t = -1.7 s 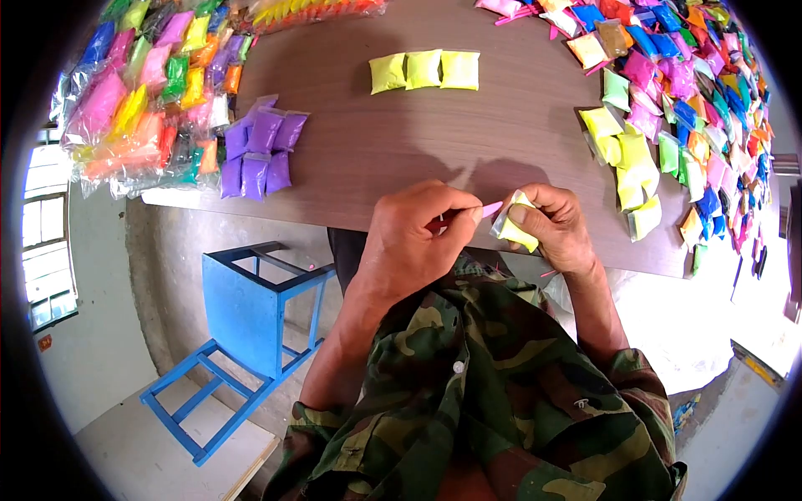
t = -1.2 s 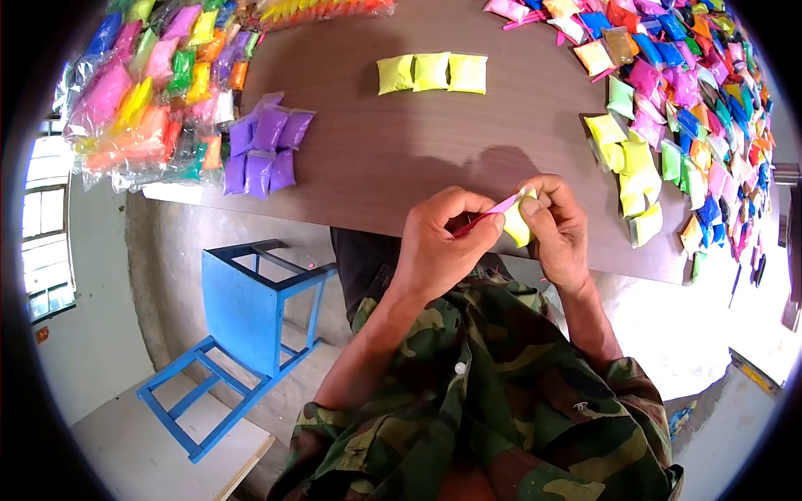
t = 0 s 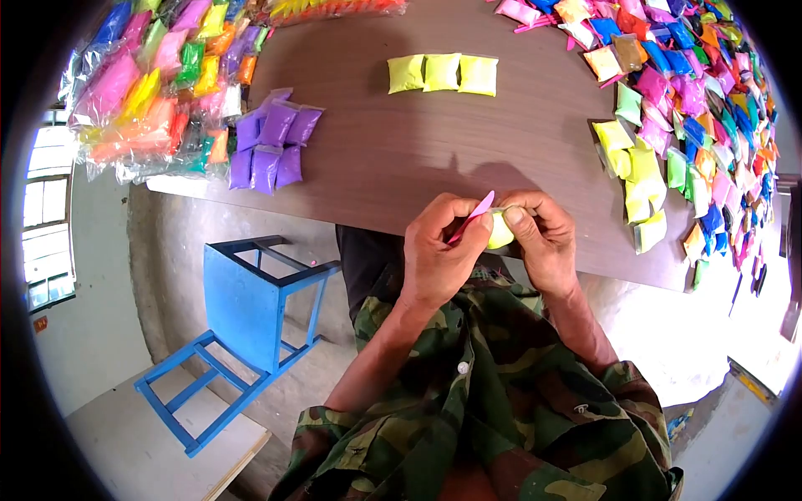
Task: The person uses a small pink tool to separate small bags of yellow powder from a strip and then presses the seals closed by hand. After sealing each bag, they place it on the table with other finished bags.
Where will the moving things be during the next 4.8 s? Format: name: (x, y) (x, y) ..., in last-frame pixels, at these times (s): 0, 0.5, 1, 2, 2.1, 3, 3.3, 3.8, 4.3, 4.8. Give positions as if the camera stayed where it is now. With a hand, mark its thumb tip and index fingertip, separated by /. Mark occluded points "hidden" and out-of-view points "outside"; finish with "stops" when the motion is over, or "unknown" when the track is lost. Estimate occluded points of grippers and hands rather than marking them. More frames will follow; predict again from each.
small pink plastic tool: (471, 218) (473, 219) (476, 224) (459, 231) (458, 230) (453, 238) stops
small yellow bag: (500, 228) (499, 227) (498, 231) (498, 234) (496, 235) (491, 242) stops
left hand: (484, 217)/(481, 215) (483, 214)/(477, 215) (485, 223)/(479, 224) (469, 225)/(468, 218) (469, 229)/(466, 218) (459, 232)/(455, 230) (453, 235)/(456, 233) (451, 239)/(452, 236) stops
right hand: (510, 211)/(503, 207) (506, 213)/(500, 207) (504, 216)/(497, 211) (508, 217)/(499, 211) (506, 218)/(497, 212) (497, 225)/(489, 220) stops

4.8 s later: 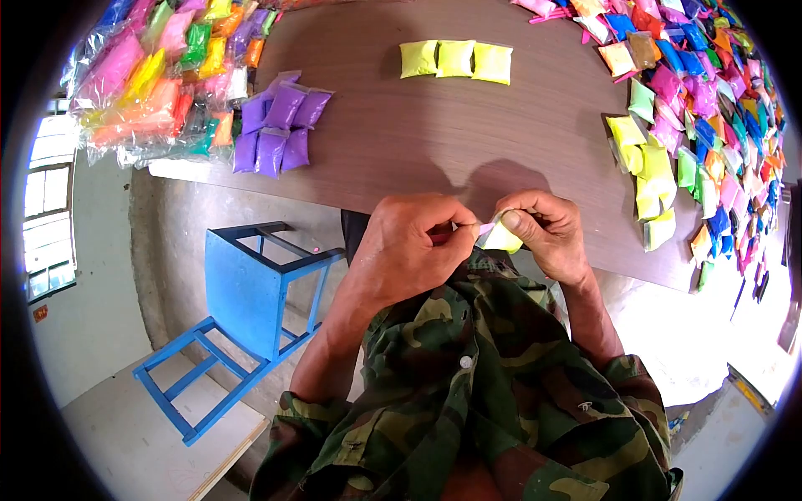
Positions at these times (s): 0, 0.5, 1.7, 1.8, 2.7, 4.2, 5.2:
small pink plastic tool: (469, 230) (461, 226) (463, 230) (463, 230) (468, 226) (472, 227) (488, 213)

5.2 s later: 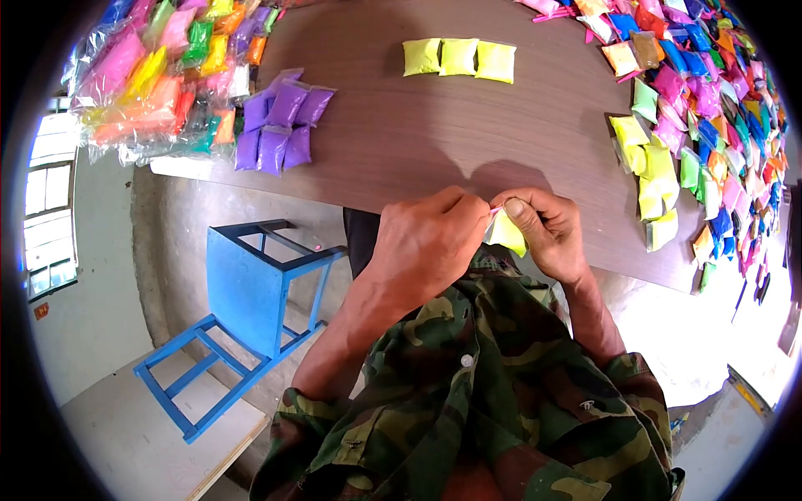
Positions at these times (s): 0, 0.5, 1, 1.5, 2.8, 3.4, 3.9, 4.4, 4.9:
small pink plastic tool: (491, 212) (491, 202) (490, 199) (460, 205) (433, 227) (449, 242) (419, 180) (403, 177) (403, 177)
small yellow bag: (506, 232) (506, 227) (504, 224) (496, 227) (499, 228) (517, 224) (517, 221) (504, 193) (509, 177)
left hand: (480, 218)/(477, 215) (472, 226)/(471, 225) (482, 210)/(474, 222) (447, 211)/(447, 205) (424, 247)/(431, 237) (442, 256)/(434, 252) (409, 197)/(407, 187) (501, 186)/(489, 199) (513, 172)/(506, 176)
right hand: (509, 205)/(497, 205) (507, 197)/(494, 199) (504, 197)/(495, 192) (499, 199)/(492, 195) (505, 208)/(499, 201) (527, 196)/(528, 197) (527, 192)/(527, 191) (527, 175)/(518, 170) (527, 167)/(520, 167)

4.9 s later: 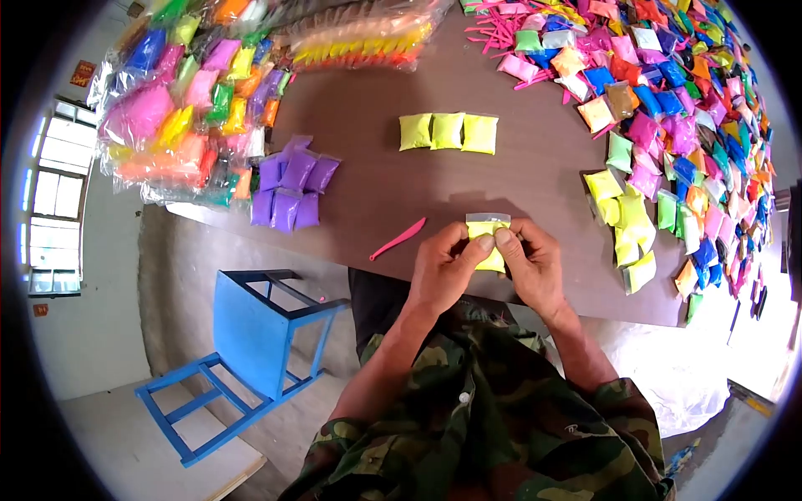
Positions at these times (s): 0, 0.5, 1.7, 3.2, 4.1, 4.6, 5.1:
small yellow bag: (487, 242) (478, 194) (487, 193) (490, 206) (485, 201) (479, 205) (479, 208)
left hand: (490, 238)/(486, 240) (472, 204)/(474, 208) (483, 190)/(479, 204) (487, 209)/(484, 211) (477, 210)/(474, 211) (465, 207)/(469, 212) (467, 212)/(467, 211)
right hand: (501, 233)/(497, 232) (487, 190)/(484, 192) (498, 178)/(491, 192) (493, 190)/(491, 204) (489, 193)/(487, 203) (491, 190)/(487, 202) (491, 199)/(493, 206)

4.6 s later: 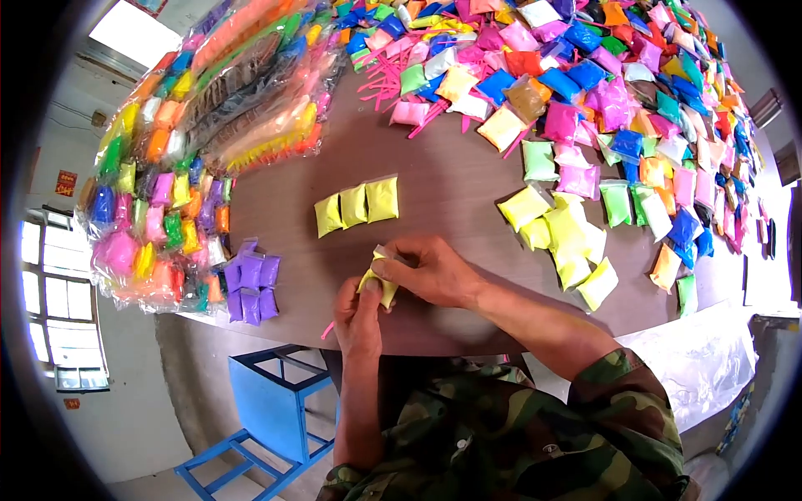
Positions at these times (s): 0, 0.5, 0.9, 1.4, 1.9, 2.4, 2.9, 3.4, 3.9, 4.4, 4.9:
small yellow bag: (381, 278) (387, 280) (393, 277) stops

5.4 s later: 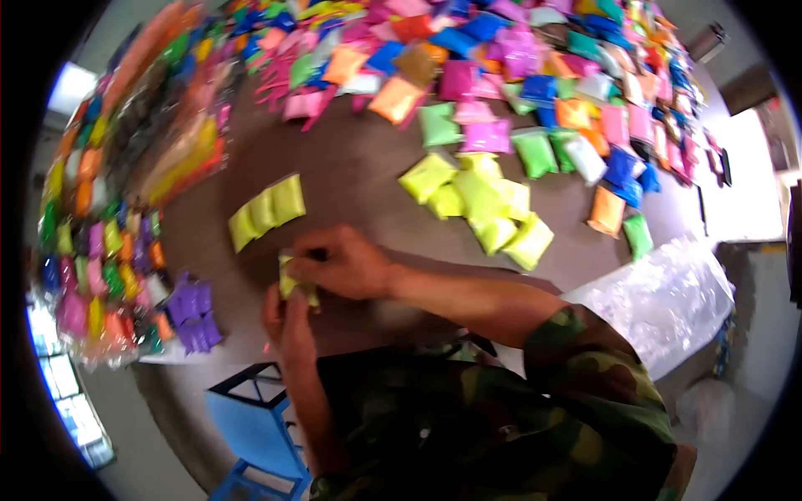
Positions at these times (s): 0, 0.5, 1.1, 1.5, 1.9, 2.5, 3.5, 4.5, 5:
small yellow bag: (297, 278) (310, 286) (307, 301) (307, 301) (307, 301) (307, 301) (229, 225) (236, 227) (236, 227)
small yellow bag: (426, 177) (426, 177) (426, 177) (426, 177) (426, 177) (426, 177) (426, 177) (435, 164) (285, 234)
left hand: (295, 289)/(297, 284) (311, 292)/(311, 307) (306, 249)/(299, 235) (307, 253)/(303, 239) (316, 259)/(314, 247) (300, 283)/(278, 270) (249, 237)/(236, 228) (411, 193)/(423, 163) (286, 259)/(285, 239)
right hand: (293, 268)/(296, 266) (301, 247)/(300, 235) (310, 229)/(306, 221) (311, 227)/(307, 217) (309, 224)/(307, 216) (309, 221)/(306, 217) (302, 233)/(301, 228) (304, 257)/(297, 247) (304, 233)/(291, 235)

